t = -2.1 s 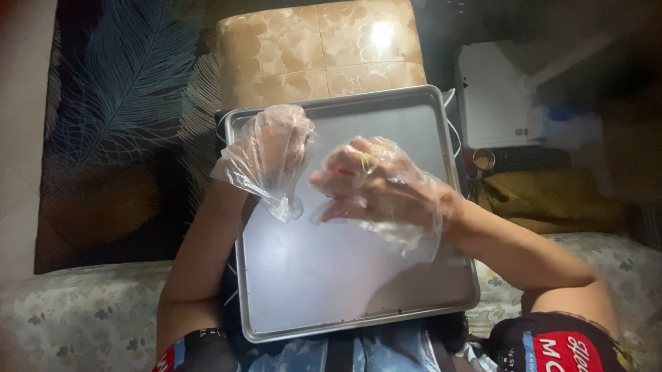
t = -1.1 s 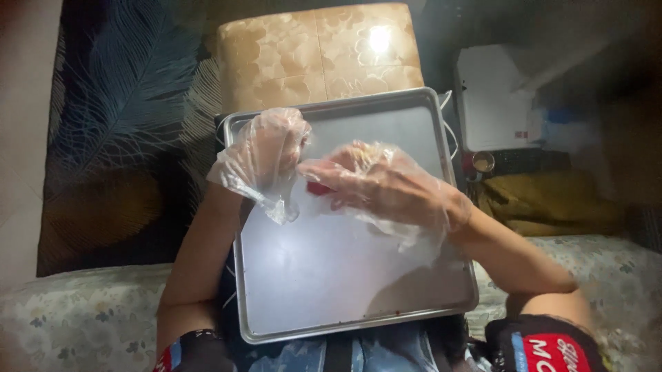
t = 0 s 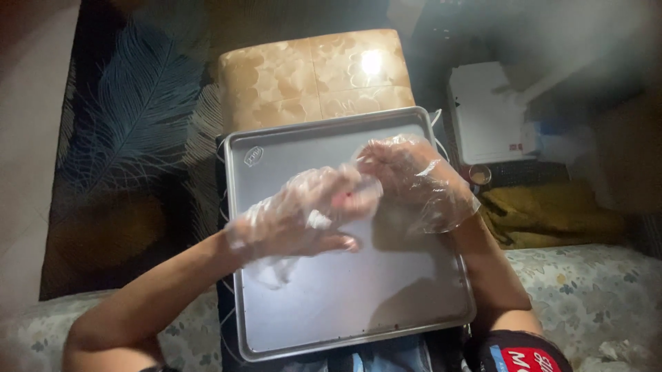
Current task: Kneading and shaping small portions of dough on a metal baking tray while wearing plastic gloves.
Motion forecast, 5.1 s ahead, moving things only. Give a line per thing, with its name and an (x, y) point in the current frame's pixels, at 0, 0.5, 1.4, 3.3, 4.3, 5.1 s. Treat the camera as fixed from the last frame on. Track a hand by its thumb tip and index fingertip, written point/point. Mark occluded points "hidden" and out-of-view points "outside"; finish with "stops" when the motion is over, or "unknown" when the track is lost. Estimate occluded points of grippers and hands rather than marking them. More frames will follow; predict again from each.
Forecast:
left hand: (370, 242)/(361, 204) (355, 206)/(347, 195) (367, 211)/(350, 205) (328, 214)/(328, 221) (370, 223)/(368, 186) (368, 212)/(351, 193)
right hand: (360, 154)/(353, 166) (358, 171)/(349, 164) (356, 168)/(347, 167) (359, 174)/(350, 169) (362, 151)/(354, 167) (370, 166)/(365, 164)

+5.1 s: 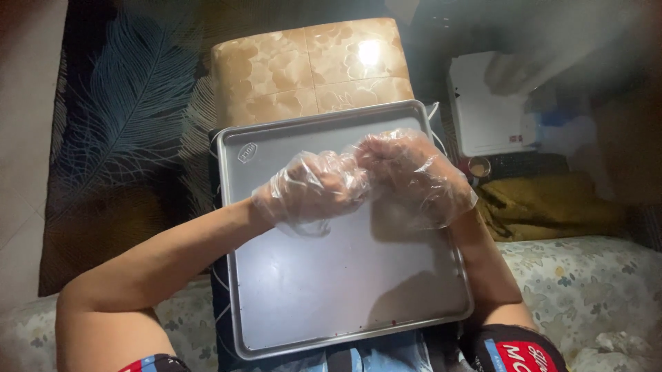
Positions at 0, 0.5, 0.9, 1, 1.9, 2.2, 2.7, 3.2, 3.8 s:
left hand: (366, 207)/(348, 189) (350, 186)/(364, 176) (341, 202)/(345, 179) (354, 194)/(354, 176) (362, 217)/(353, 205) (361, 217)/(334, 214) (355, 206)/(343, 209) (340, 221)/(352, 195) (372, 200)/(336, 194)
right hand: (367, 160)/(362, 158) (376, 174)/(368, 149) (369, 171)/(355, 151) (359, 168)/(357, 162) (368, 151)/(352, 151) (358, 160)/(357, 166) (356, 160)/(354, 164) (388, 178)/(357, 150) (360, 135)/(347, 143)

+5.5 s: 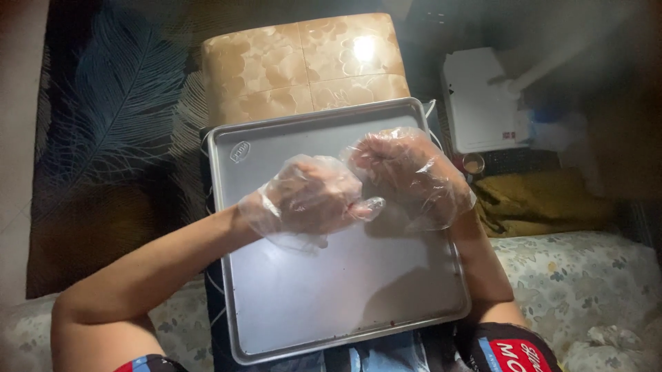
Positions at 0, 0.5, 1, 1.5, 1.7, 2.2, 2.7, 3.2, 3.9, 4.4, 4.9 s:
red dough lump: hidden hidden (344, 203) hidden hidden hidden hidden hidden (289, 147) stops
left hand: (337, 201)/(356, 202) (344, 205)/(348, 194) (366, 227)/(345, 199) (363, 205)/(346, 199) (367, 205)/(340, 201) (354, 213)/(350, 222) (381, 208)/(341, 197) (358, 212)/(349, 208) (352, 126)/(342, 109) (340, 94)/(341, 82) (347, 146)/(243, 55)
right hand: (372, 150)/(367, 170) (367, 153)/(354, 154) (351, 158)/(349, 154) (377, 165)/(355, 140) (358, 148)/(350, 139) (407, 182)/(366, 146) (406, 176)/(373, 143) (374, 172)/(364, 144) (364, 182)/(377, 113) (329, 192)/(308, 166) (300, 233)/(277, 232)

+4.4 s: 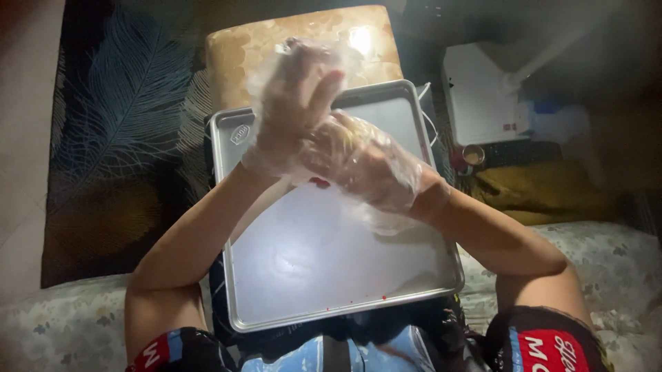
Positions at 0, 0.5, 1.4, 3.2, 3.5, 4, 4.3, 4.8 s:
red dough lump: (321, 181) (321, 181) (321, 181) (321, 181) (321, 181) (321, 181) (321, 181) (279, 125)
left hand: (333, 78)/(333, 65) (337, 120)/(238, 27) (281, 113)/(295, 103) (406, 189)/(419, 178) (415, 158)/(405, 113) (362, 71)/(363, 50) (405, 191)/(425, 211) (341, 235)/(334, 223)
right hand: (321, 166)/(302, 142) (297, 210)/(275, 208) (293, 206)/(306, 184) (392, 85)/(351, 59) (408, 80)/(369, 55) (407, 83)/(387, 42) (383, 93)/(365, 29) (279, 129)/(268, 105)

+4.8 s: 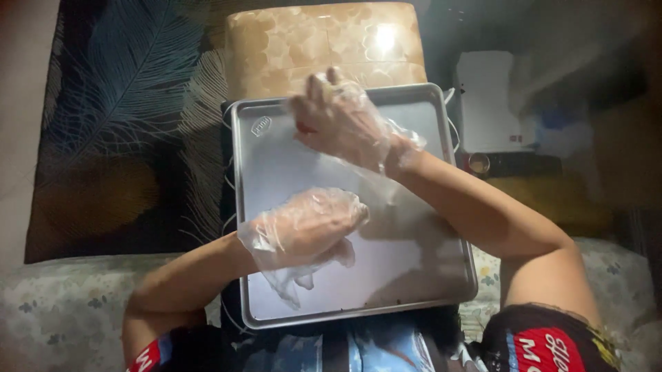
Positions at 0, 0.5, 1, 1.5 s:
red dough lump: (305, 123) (324, 145) (349, 175) hidden
left hand: (354, 239)/(346, 226) (335, 214)/(322, 210) (312, 190)/(291, 188) (320, 181)/(294, 181)
right hand: (298, 124)/(290, 99) (335, 197)/(341, 180) (342, 188)/(343, 182) (351, 184)/(347, 177)

